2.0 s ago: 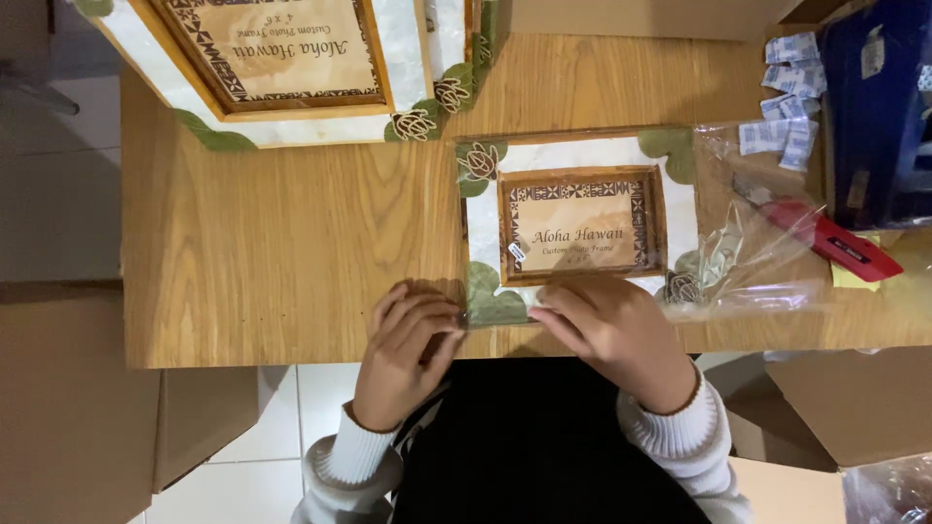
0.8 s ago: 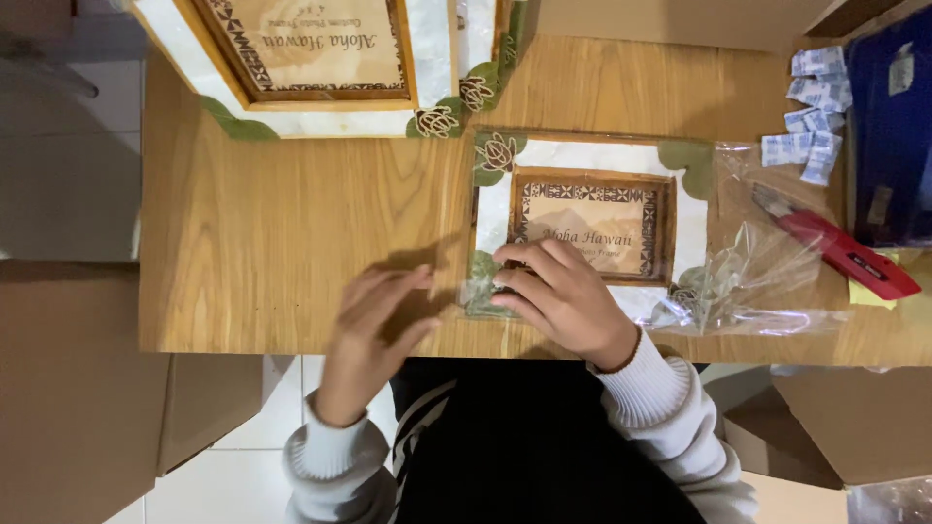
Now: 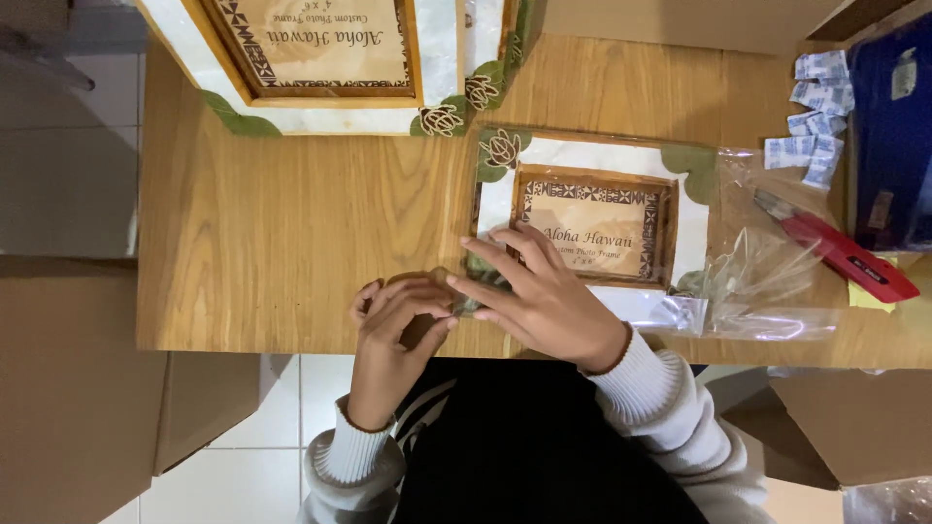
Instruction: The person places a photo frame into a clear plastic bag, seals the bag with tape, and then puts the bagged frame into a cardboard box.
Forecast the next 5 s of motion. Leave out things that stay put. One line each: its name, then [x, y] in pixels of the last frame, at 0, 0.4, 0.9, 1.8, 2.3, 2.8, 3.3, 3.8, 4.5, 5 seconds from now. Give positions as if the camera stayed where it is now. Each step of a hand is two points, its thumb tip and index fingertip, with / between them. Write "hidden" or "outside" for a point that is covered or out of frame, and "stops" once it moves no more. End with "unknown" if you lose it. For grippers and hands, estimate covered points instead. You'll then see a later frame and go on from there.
left hand: [456, 316]/[450, 311] [454, 312]/[447, 312] [455, 290]/[444, 302] [446, 297]/[446, 292] [450, 303]/[457, 291] [456, 306]/[445, 289] [457, 296]/[436, 293] [463, 291]/[438, 278] [478, 329]/[467, 295] [491, 328]/[469, 288]
right hand: [477, 316]/[454, 287] [478, 314]/[459, 292] [466, 302]/[459, 257] [489, 290]/[453, 284] [486, 287]/[460, 287] [484, 288]/[463, 290] [479, 286]/[469, 291] [480, 287]/[466, 287] [477, 285]/[464, 274] [480, 284]/[464, 272]

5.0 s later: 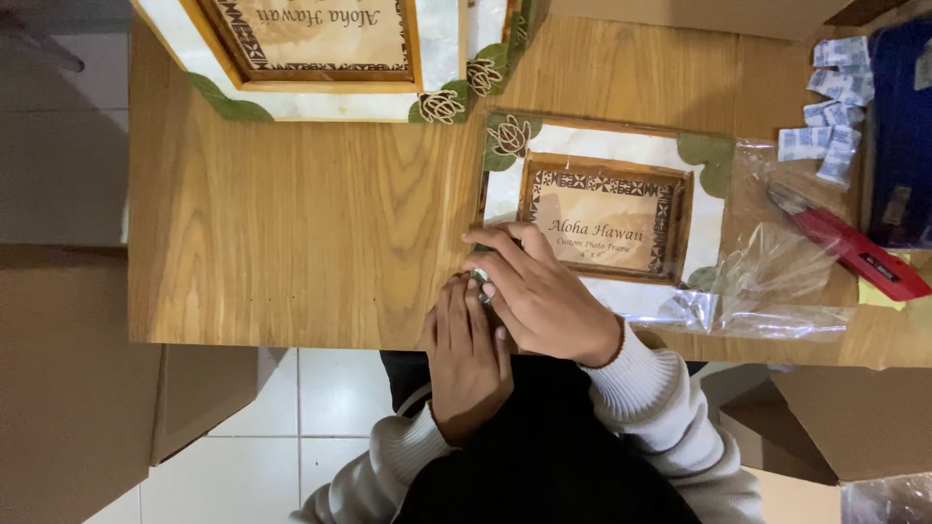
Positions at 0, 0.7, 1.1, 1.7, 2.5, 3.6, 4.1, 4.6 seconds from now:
photo frame in clear plastic bag: [603, 217] [615, 215] [615, 226] [637, 214] [631, 216] [635, 206] [624, 206] [647, 167]
red utility knife: [852, 247] [852, 247] [852, 247] [852, 247] [852, 247] [870, 270] outside outside
left hand: [497, 326]/[474, 284] [466, 301]/[449, 252] [492, 314]/[468, 280] [501, 253]/[491, 217] [581, 361]/[583, 304] [492, 282]/[495, 243] [499, 302]/[513, 268] [510, 294]/[546, 263]
right hand: [487, 282]/[470, 269] [580, 294]/[547, 249] [723, 354]/[728, 335] [687, 404]/[704, 364] [718, 297]/[734, 235] [862, 272]/[867, 254] [670, 315]/[674, 288] [701, 292]/[702, 244]

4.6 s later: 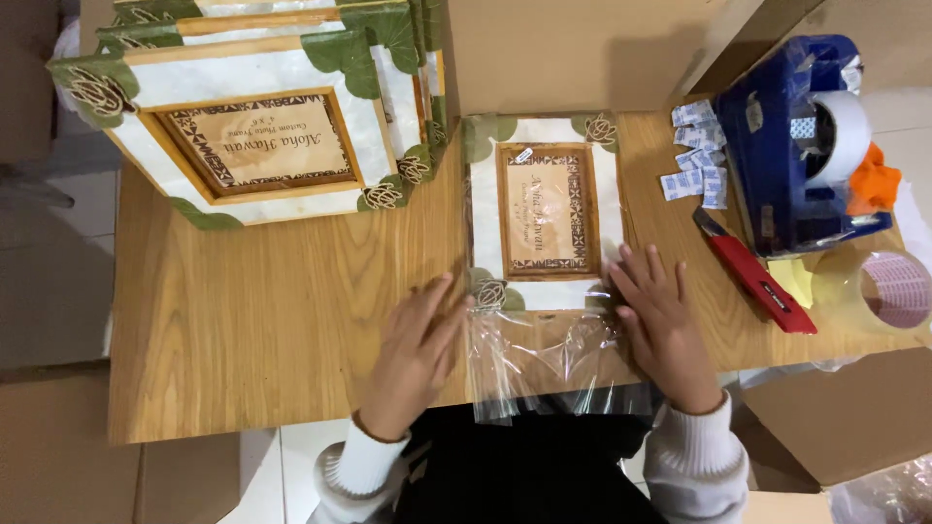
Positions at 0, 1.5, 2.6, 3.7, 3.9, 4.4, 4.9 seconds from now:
photo frame in clear plastic bag: [545, 213] [551, 278] [618, 85] [654, 150] [638, 127] [617, 106] [593, 94]
left hand: [456, 334]/[471, 299] [476, 403]/[473, 365] [503, 9]/outside [516, 130]/outside [512, 77]/outside [534, 38]/outside outside
right hand: [618, 308]/[606, 267] [636, 382]/[637, 377] outside outside/[914, 49] outside outside outside

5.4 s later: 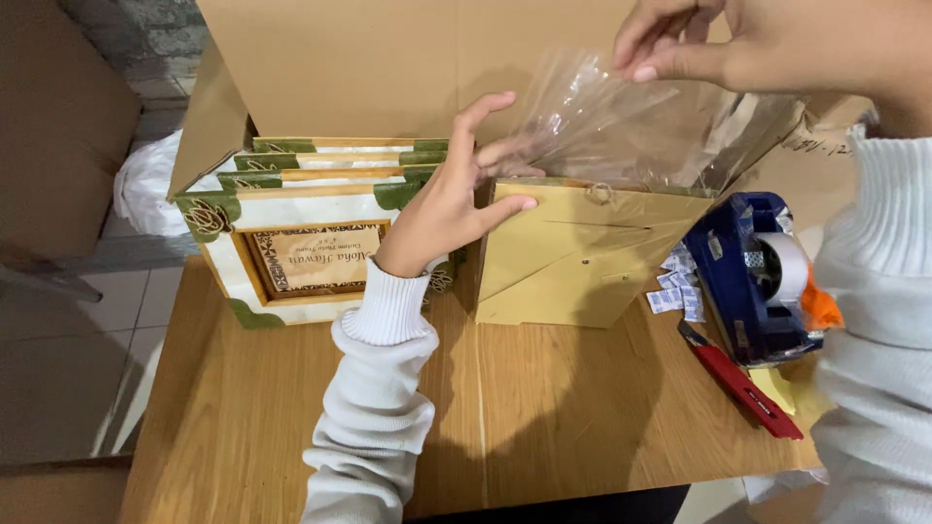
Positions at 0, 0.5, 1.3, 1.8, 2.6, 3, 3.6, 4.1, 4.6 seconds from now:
photo frame in clear plastic bag: [577, 250] [573, 253] [592, 274] [591, 270] [601, 274] [605, 279] [600, 273] [607, 273] [606, 280]
left hand: [533, 202]/[510, 106] [530, 196]/[505, 99] [551, 233]/[552, 161] [547, 235]/[574, 191] [569, 233]/[581, 215] [570, 246]/[583, 235] [566, 239]/[577, 223] [569, 231]/[586, 197] [582, 223]/[598, 199]
right hand: [631, 68]/[618, 71] [675, 30]/[669, 47] [664, 255]/[637, 142] [652, 214]/[599, 107] [675, 131]/[625, 100] [599, 193]/[594, 181] [606, 161]/[611, 172] [668, 182]/[658, 150] [658, 160]/[655, 160]

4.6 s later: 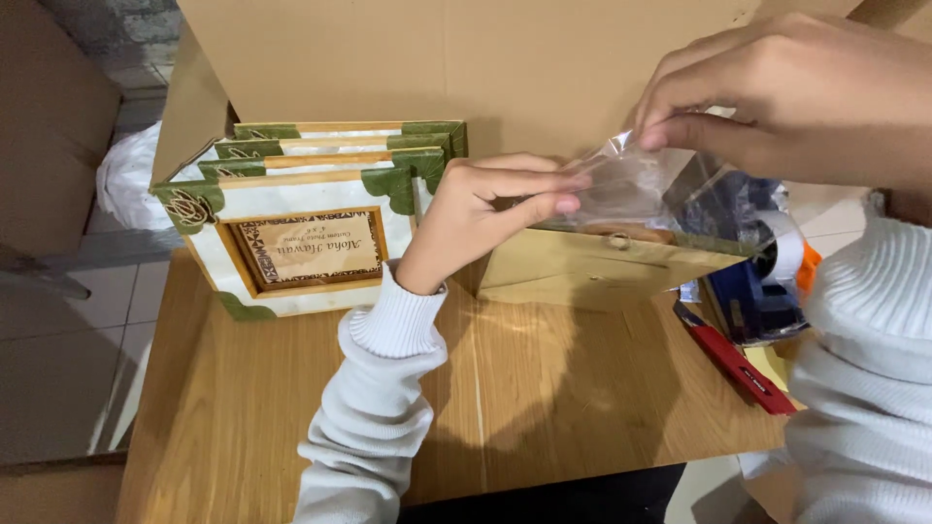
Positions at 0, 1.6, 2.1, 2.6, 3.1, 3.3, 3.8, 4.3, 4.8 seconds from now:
photo frame in clear plastic bag: [594, 266] [587, 266] [545, 254] [554, 257] [553, 256] [559, 262] [559, 263] [560, 262] [567, 262]
left hand: [569, 209]/[584, 183] [572, 189]/[576, 158] [517, 161]/[516, 125] [532, 207]/[545, 183] [529, 186]/[538, 172] [542, 199]/[553, 181] [546, 190]/[560, 175] [546, 191]/[559, 175] [550, 169]/[560, 156]

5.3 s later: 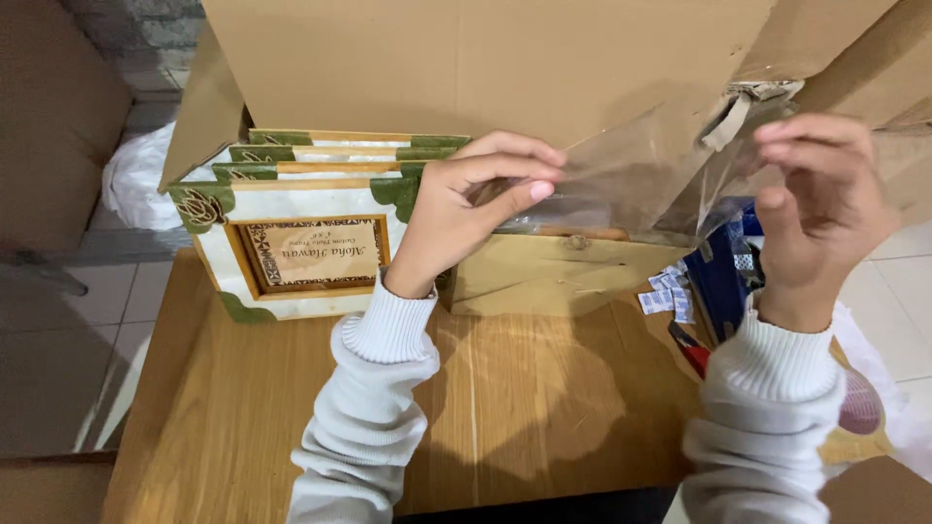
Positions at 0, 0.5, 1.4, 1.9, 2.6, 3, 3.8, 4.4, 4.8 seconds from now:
photo frame in clear plastic bag: [561, 271] [567, 265] [567, 273] [566, 271] [569, 273] [569, 270] [569, 264] [571, 266] [580, 268]
left hand: [549, 187]/[561, 176] [550, 203]/[563, 193] [558, 198]/[572, 186] [554, 193]/[569, 183] [552, 210]/[575, 205] [544, 205]/[564, 198] [558, 210]/[571, 193] [563, 237]/[573, 209] [561, 230]/[578, 232]
right hand: [773, 195]/[769, 157] [841, 211]/[757, 143] [742, 237]/[756, 222] [721, 221]/[752, 201] [760, 259]/[851, 155] [731, 208]/[720, 188] [659, 233]/[662, 198] [650, 254]/[628, 217] [671, 299]/[657, 264]

